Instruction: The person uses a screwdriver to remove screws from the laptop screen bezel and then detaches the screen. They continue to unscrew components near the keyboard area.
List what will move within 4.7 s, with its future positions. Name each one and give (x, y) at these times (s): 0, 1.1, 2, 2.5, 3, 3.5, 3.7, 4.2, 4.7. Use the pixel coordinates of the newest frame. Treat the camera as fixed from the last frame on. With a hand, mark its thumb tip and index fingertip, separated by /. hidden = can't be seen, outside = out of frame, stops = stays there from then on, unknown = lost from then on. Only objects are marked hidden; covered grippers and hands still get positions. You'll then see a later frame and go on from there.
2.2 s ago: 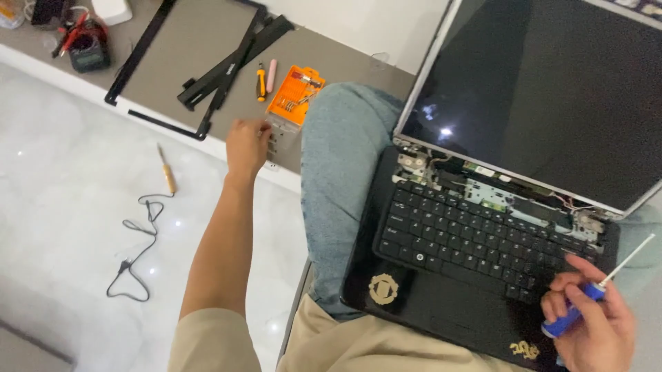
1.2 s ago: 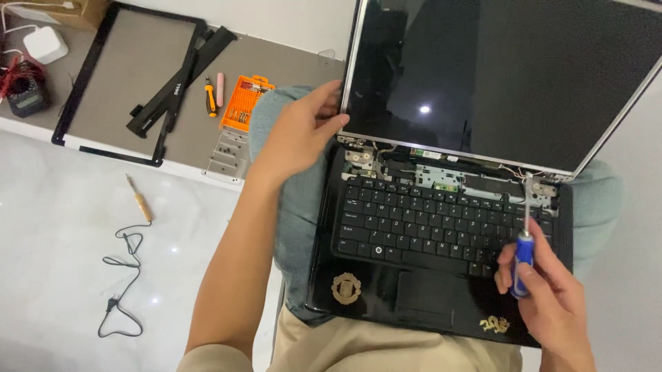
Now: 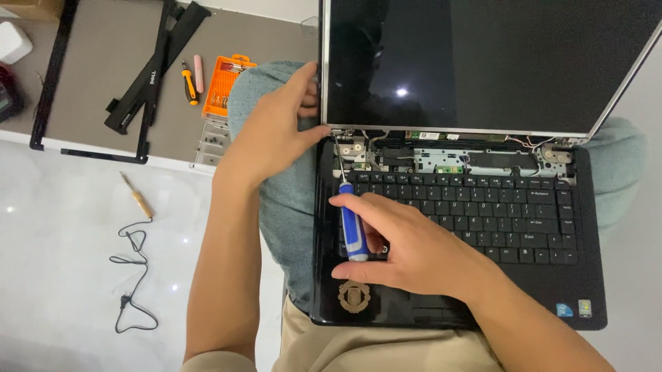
blue-handled screwdriver: (350, 209) (348, 202) (348, 196) (372, 202) (384, 200) (373, 196) (369, 188) (353, 187) (339, 189)
left hand: (330, 130)/(320, 65) (318, 114)/(324, 68) (313, 124)/(327, 75) (365, 195)/(382, 168) (374, 188)/(376, 169) (317, 16)/(320, 21) (326, 23)/(338, 18) (329, 31)/(332, 66) (330, 32)/(333, 67)
right hand: (335, 275)/(330, 205) (337, 263)/(327, 197) (336, 244)/(346, 184) (348, 231)/(372, 221) (355, 220)/(377, 208) (362, 218)/(372, 198) (366, 209)/(371, 195) (348, 223)/(341, 188) (331, 210)/(338, 205)

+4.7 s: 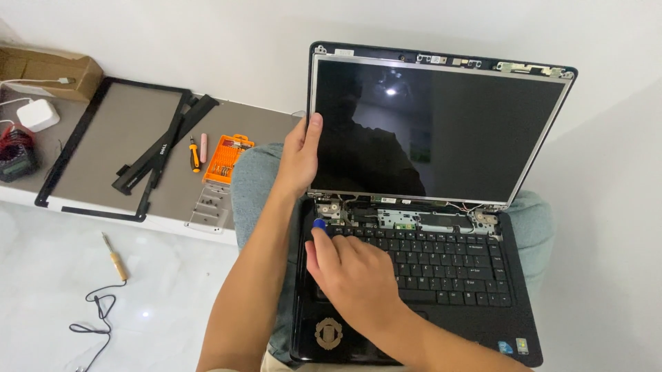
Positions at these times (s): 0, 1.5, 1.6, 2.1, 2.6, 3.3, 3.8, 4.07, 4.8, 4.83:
blue-handled screwdriver: (320, 224) (327, 239) (327, 237) (342, 228) (338, 227) (338, 246) (337, 258) (341, 246) (326, 256) (325, 256)
black laptop with exposed screen: (416, 203) (418, 202) (418, 202) (417, 202) (414, 203) (421, 205) (431, 197) stops
left hand: (316, 118)/(317, 140) (317, 117)/(312, 143) (318, 117)/(310, 145) (322, 120)/(334, 120) (320, 123)/(319, 142) (320, 127)/(317, 142) (326, 140)/(334, 122) (326, 136)/(333, 117) (328, 131)/(338, 123) (328, 131)/(337, 127)
right hand: (313, 242)/(319, 236) (337, 267)/(330, 271) (322, 264)/(314, 259) (350, 247)/(344, 248) (348, 242)/(344, 219) (325, 274)/(321, 294) (319, 283)/(325, 264) (342, 272)/(314, 244) (329, 235)/(312, 239) (331, 237)/(312, 238)

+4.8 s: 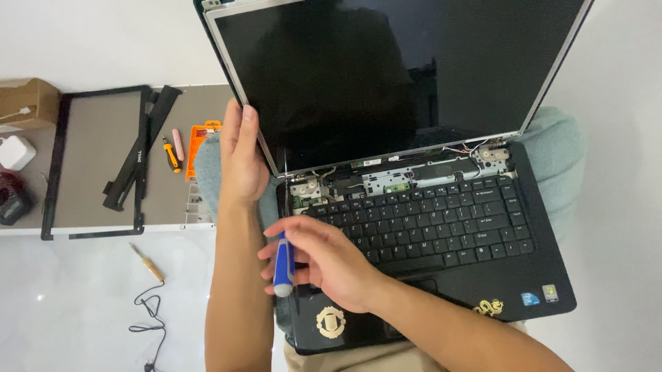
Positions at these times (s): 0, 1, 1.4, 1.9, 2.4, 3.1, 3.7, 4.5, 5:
blue-handled screwdriver: (283, 255) (308, 250) (314, 253) (315, 252) (308, 255) (313, 258) (316, 274) (327, 257) (328, 257)
black laptop with exposed screen: (400, 160) (412, 166) (418, 167) (409, 168) stops
left hand: (252, 110)/(264, 101) (262, 143)/(250, 118) (277, 198)/(295, 185) (300, 210)/(298, 202) (298, 199)/(302, 202) (290, 198)/(292, 190) (273, 186)/(289, 178) (186, 189)/(183, 190) (200, 191)/(199, 188)
right hand: (285, 234)/(267, 238) (292, 236)/(286, 217) (292, 235)/(286, 222) (332, 206)/(302, 206) (302, 233)/(301, 210) (297, 244)/(296, 233) (294, 268)/(293, 253) (306, 244)/(305, 236) (304, 241)/(305, 234)

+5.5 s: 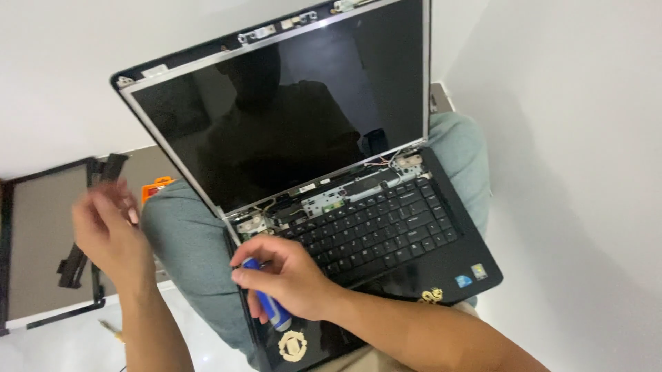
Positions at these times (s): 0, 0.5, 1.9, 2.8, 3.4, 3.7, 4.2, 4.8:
blue-handled screwdriver: (260, 284) (259, 280) (432, 194) (434, 193) (429, 192) (428, 196) (430, 187) (438, 183)
black laptop with exposed screen: (326, 186) (310, 182) (289, 188) (292, 186) (291, 187) (293, 187) (296, 189) (306, 185)
left hand: (96, 195)/(112, 192) (169, 147)/(175, 131) (155, 160)/(172, 144) (159, 160)/(173, 142) (155, 154)/(173, 143) (157, 156)/(173, 144) (170, 163)/(176, 143) (178, 161)/(186, 152)
right hand: (233, 277)/(235, 269) (251, 266)/(216, 270) (436, 200)/(427, 190) (437, 199)/(428, 191) (435, 198)/(426, 183) (431, 203)/(425, 186) (442, 183)/(426, 218) (436, 190)/(443, 184)

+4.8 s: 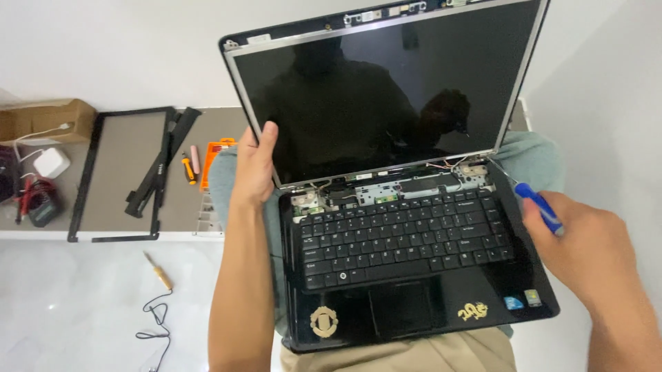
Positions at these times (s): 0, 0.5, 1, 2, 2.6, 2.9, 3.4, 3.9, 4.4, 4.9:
blue-handled screwdriver: (531, 199) (531, 197) (532, 195) (536, 188) (538, 185) (538, 190) (536, 190) (539, 193) (533, 192) (522, 203)
black laptop with exposed screen: (388, 174) (385, 179) (383, 177) (379, 173) (378, 172) (373, 171) (371, 171) (371, 171) (375, 174) (374, 175)
left hand: (272, 125)/(278, 119) (270, 128)/(275, 123) (270, 124)/(275, 105) (270, 115)/(276, 106) (250, 117)/(255, 141) (247, 124)/(262, 125) (246, 123)/(261, 124) (246, 124)/(260, 127) (229, 121)/(258, 123) (225, 143)/(255, 152)
right hand: (529, 207)/(535, 202) (555, 197)/(533, 197) (544, 216)/(527, 192) (540, 203)/(549, 180) (570, 195)/(559, 175) (547, 200)/(572, 171) (551, 208)/(568, 174) (533, 206)/(582, 163) (534, 193)/(579, 161) (519, 209)/(538, 184)

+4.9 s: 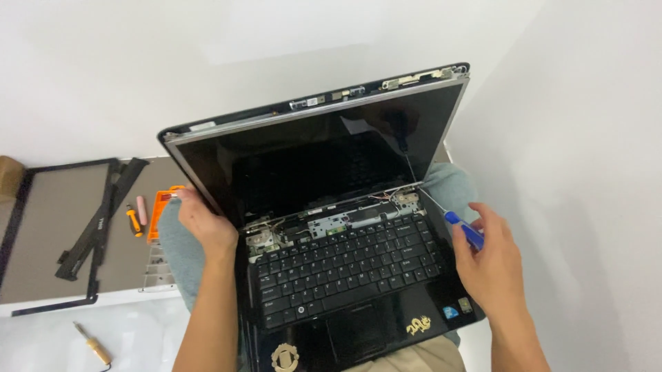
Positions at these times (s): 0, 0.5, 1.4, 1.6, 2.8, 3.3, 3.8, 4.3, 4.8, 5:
blue-handled screwdriver: (459, 224) (461, 225) (477, 247) (459, 262) (421, 285) (422, 287) (427, 281) (490, 265) (497, 137) (489, 129)
black laptop with exposed screen: (331, 212) (328, 210) (344, 216) (344, 216) (344, 216) (344, 216) (345, 210) (345, 223) (342, 225) (338, 226)
left hand: (180, 193)/(212, 199) (186, 174)/(214, 192) (257, 201)/(261, 188) (361, 263)/(359, 213) (169, 257)/(168, 263) (144, 172)/(149, 164) (193, 117)/(180, 108) (164, 163)/(182, 189) (166, 176)/(181, 196) (162, 163)/(175, 194)
right hand: (457, 230)/(469, 207) (465, 230)/(466, 218) (480, 255)/(488, 258) (466, 272)/(476, 272) (438, 288)/(440, 282) (439, 283)/(435, 278) (435, 292)/(418, 261) (466, 248)/(468, 272) (476, 121)/(463, 110) (471, 113)/(458, 99)

